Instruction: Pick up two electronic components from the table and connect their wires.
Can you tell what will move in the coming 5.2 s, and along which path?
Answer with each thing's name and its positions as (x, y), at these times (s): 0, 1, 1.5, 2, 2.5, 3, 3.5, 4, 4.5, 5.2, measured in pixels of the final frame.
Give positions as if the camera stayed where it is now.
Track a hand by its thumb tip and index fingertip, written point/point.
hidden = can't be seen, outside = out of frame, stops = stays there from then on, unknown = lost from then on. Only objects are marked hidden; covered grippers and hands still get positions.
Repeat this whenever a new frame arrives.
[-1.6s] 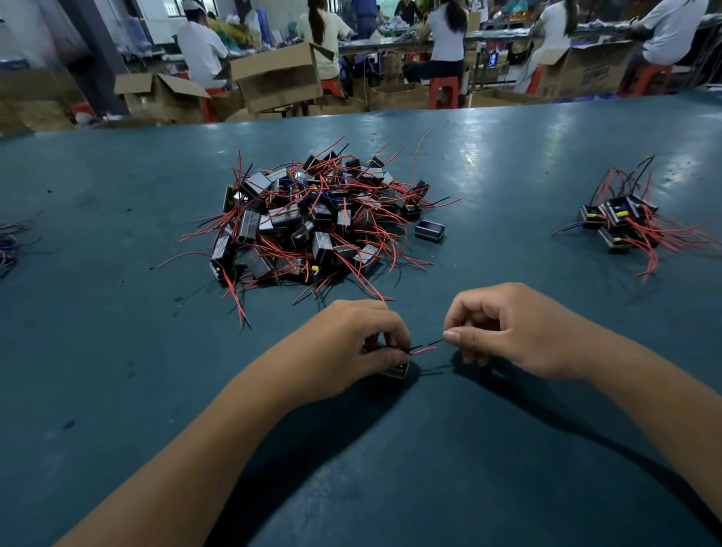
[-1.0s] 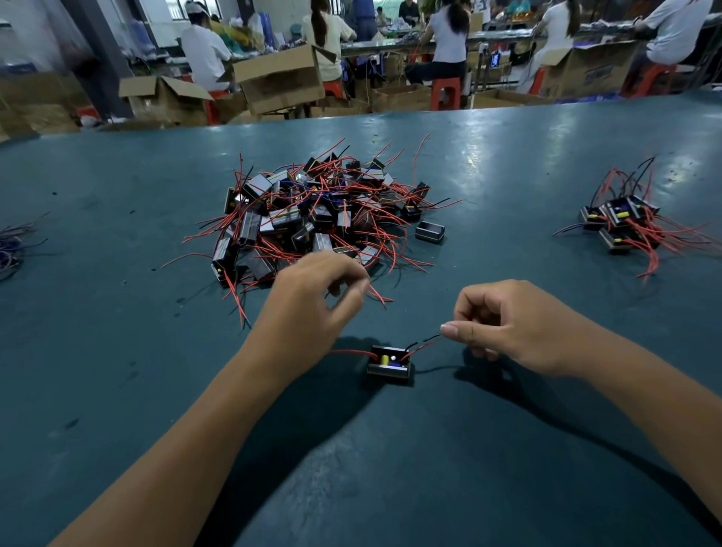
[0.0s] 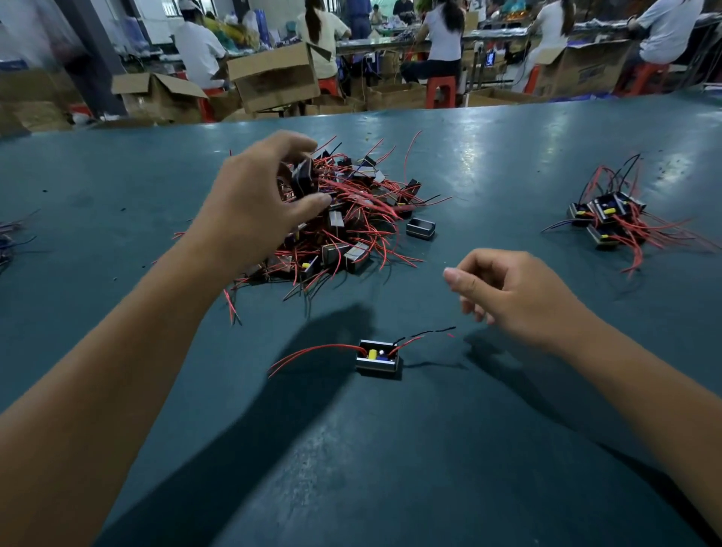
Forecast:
black electronic module with red and black wires: (378, 358) (378, 358) (378, 358) (378, 358) (378, 358) (378, 358) (380, 356) (380, 353) (381, 329) (377, 327)
black electronic module with red and black wires: (303, 178) (399, 288) (483, 278) (484, 323) (483, 324) (483, 324) (481, 319) (485, 317) (479, 323) (479, 326)
left hand: (328, 200)/(315, 145) (435, 310)/(401, 258) (390, 278)/(394, 261) (390, 303)/(398, 303) (391, 303)/(397, 306) (385, 310)/(402, 310) (387, 324)/(409, 328) (401, 327)/(401, 322) (405, 319)/(404, 316) (403, 314)/(385, 309)
right hand: (444, 269)/(457, 290) (434, 274)/(421, 299) (477, 282)/(486, 280) (470, 329)/(458, 297) (492, 275)/(467, 275) (461, 305)/(460, 303) (451, 314)/(458, 308) (465, 314)/(470, 312) (460, 300)/(469, 304) (460, 301)/(468, 306)

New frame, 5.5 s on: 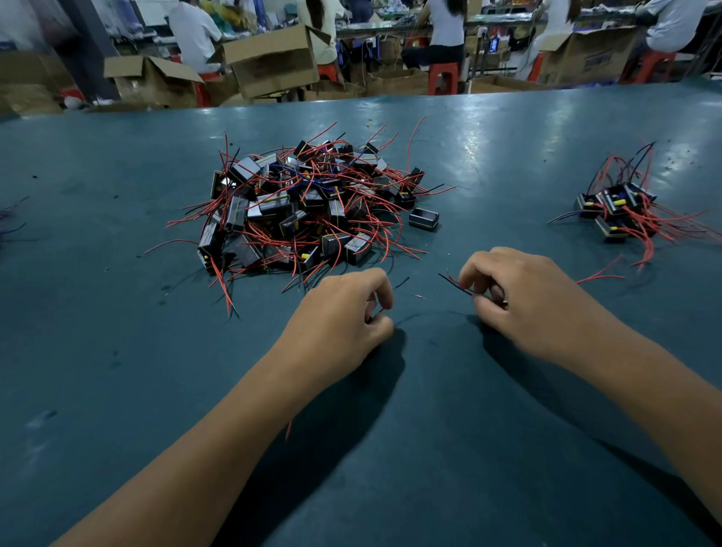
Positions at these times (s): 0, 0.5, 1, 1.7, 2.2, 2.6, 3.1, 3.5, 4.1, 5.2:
black electronic module with red and black wires: (371, 317) (375, 330) (380, 345) (388, 350) (380, 348) (383, 350) (383, 350) (385, 349) (389, 351) (393, 347)
black electronic module with red and black wires: (493, 305) (482, 309) (482, 326) (481, 333) (474, 331) (469, 329) (462, 327) (462, 326) (462, 330) (448, 319)
left hand: (383, 315)/(388, 310) (399, 301)/(404, 301) (413, 295)/(411, 302) (427, 303)/(422, 313) (403, 286)/(401, 300) (411, 291)/(409, 301) (410, 290)/(408, 301) (411, 290)/(411, 301) (416, 296)/(418, 304) (422, 305)/(418, 293)
right hand: (475, 298)/(465, 291) (447, 300)/(454, 303) (446, 307)/(441, 305) (439, 294)/(440, 295) (421, 310)/(422, 312) (426, 300)/(423, 302) (429, 295)/(421, 295) (428, 294)/(420, 292) (426, 291)/(422, 295) (422, 290)/(423, 298)

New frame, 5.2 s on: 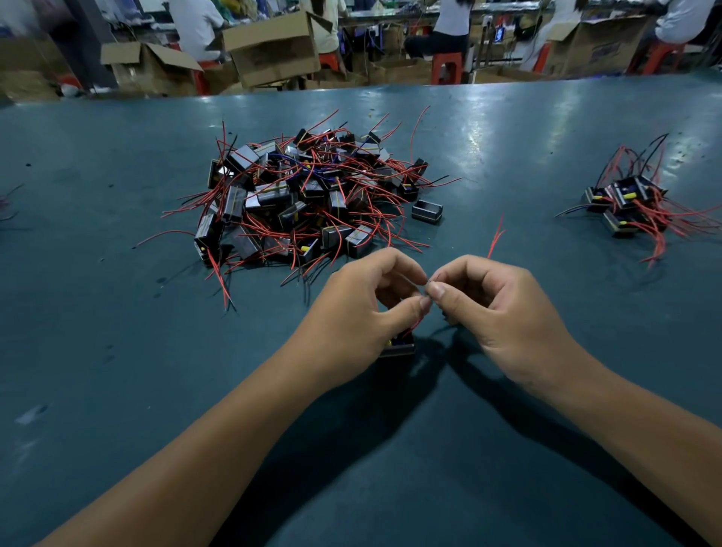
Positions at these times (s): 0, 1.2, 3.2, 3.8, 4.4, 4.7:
black electronic module with red and black wires: (396, 344) (395, 345) (398, 382) (429, 349) (420, 351) (412, 346)
black electronic module with red and black wires: (453, 316) hidden (435, 349) (442, 319) (439, 322) (439, 326)
left hand: (427, 302)/(423, 289) (420, 292)/(426, 286) (412, 327)/(411, 294) (443, 336)/(436, 322) (415, 317)/(403, 317) (415, 320)/(421, 314)
right hand: (427, 285)/(427, 294) (425, 289)/(432, 297) (422, 329)/(426, 336) (441, 280)/(441, 292) (438, 286)/(440, 299) (429, 288)/(430, 300)

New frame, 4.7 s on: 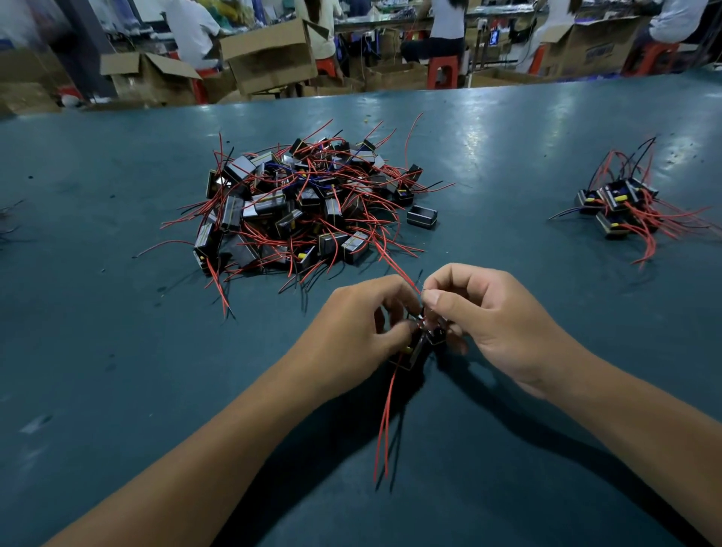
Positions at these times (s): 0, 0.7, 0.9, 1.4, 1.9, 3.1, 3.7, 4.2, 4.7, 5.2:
black electronic module with red and black wires: (407, 350) (410, 352) (413, 352) (406, 367) (405, 368) (404, 370) (417, 364) (416, 373) stops
left hand: (410, 324)/(415, 319) (428, 330)/(419, 300) (421, 335)/(418, 311) (389, 297)/(402, 282) (400, 294)/(404, 292) (410, 298)/(402, 305) (400, 301)/(402, 307) (395, 296)/(407, 291) (404, 303)/(398, 303) (406, 306)/(401, 313)
right hand: (422, 293)/(424, 304) (433, 286)/(433, 298) (432, 286)/(429, 295) (422, 298)/(424, 308) (417, 311)/(413, 322) (411, 313)/(415, 324) (421, 302)/(423, 311) (417, 311)/(422, 322) (414, 319)/(416, 327) (413, 315)/(417, 318)

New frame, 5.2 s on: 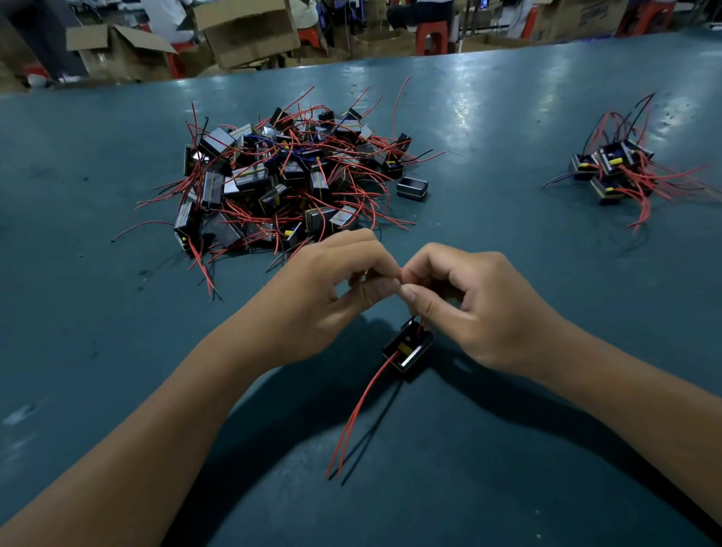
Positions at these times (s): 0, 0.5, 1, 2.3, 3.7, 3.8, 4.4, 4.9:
black electronic module with red and black wires: (407, 346) (414, 339) (414, 330) (408, 325) (363, 339) (369, 341) (359, 355) (349, 348)
black electronic module with red and black wires: hidden hidden hidden (452, 298) (445, 316) (448, 323) (449, 325) (440, 319)
left hand: (395, 279)/(390, 286) (393, 271)/(391, 295) (422, 287)/(416, 281) (424, 273)/(421, 281) (379, 307)/(398, 302) (395, 311)/(414, 304) (405, 311)/(406, 316) (378, 286)/(395, 282)
right hand: (402, 288)/(407, 291) (402, 281)/(406, 284) (412, 263)/(415, 270) (429, 259)/(429, 267) (431, 314)/(424, 288) (428, 318)/(413, 275) (426, 316)/(423, 281) (426, 290)/(431, 271)

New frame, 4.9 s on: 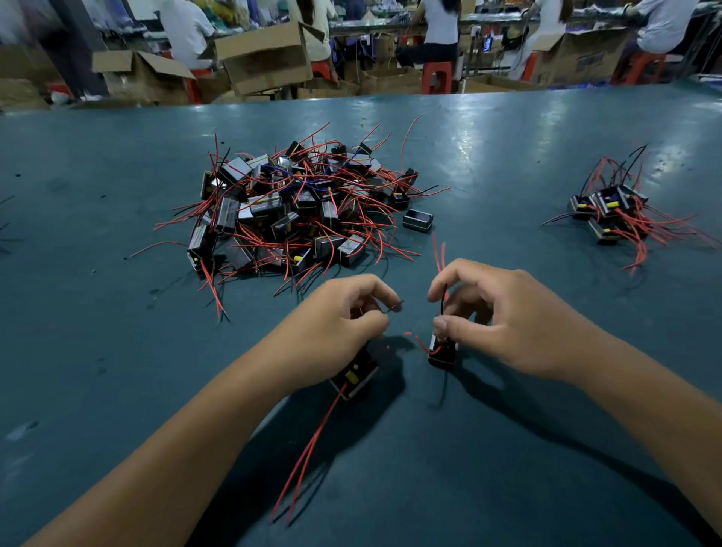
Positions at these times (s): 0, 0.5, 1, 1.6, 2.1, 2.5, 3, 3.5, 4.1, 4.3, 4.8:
black electronic module with red and black wires: (354, 374) (359, 368) (359, 368) (363, 372) (367, 376) (371, 380) (375, 384) stops
left hand: (384, 315)/(400, 312) (403, 305)/(400, 316) (394, 298)/(394, 307) (401, 306)/(397, 312) (402, 301)/(404, 304) (407, 304)/(403, 309) (406, 295)/(404, 303) (413, 301)/(403, 313) (404, 310)/(397, 323) (410, 328)/(400, 340) (411, 316)/(407, 321)
right hand: (431, 321)/(436, 303) (416, 310)/(430, 313) (416, 308)/(417, 311) (412, 305)/(415, 307) (415, 299)/(416, 302) (412, 295)/(416, 304) (407, 307)/(413, 316) (404, 311)/(412, 321) (404, 323)/(410, 330) (407, 318)/(415, 326) (412, 307)/(420, 316)

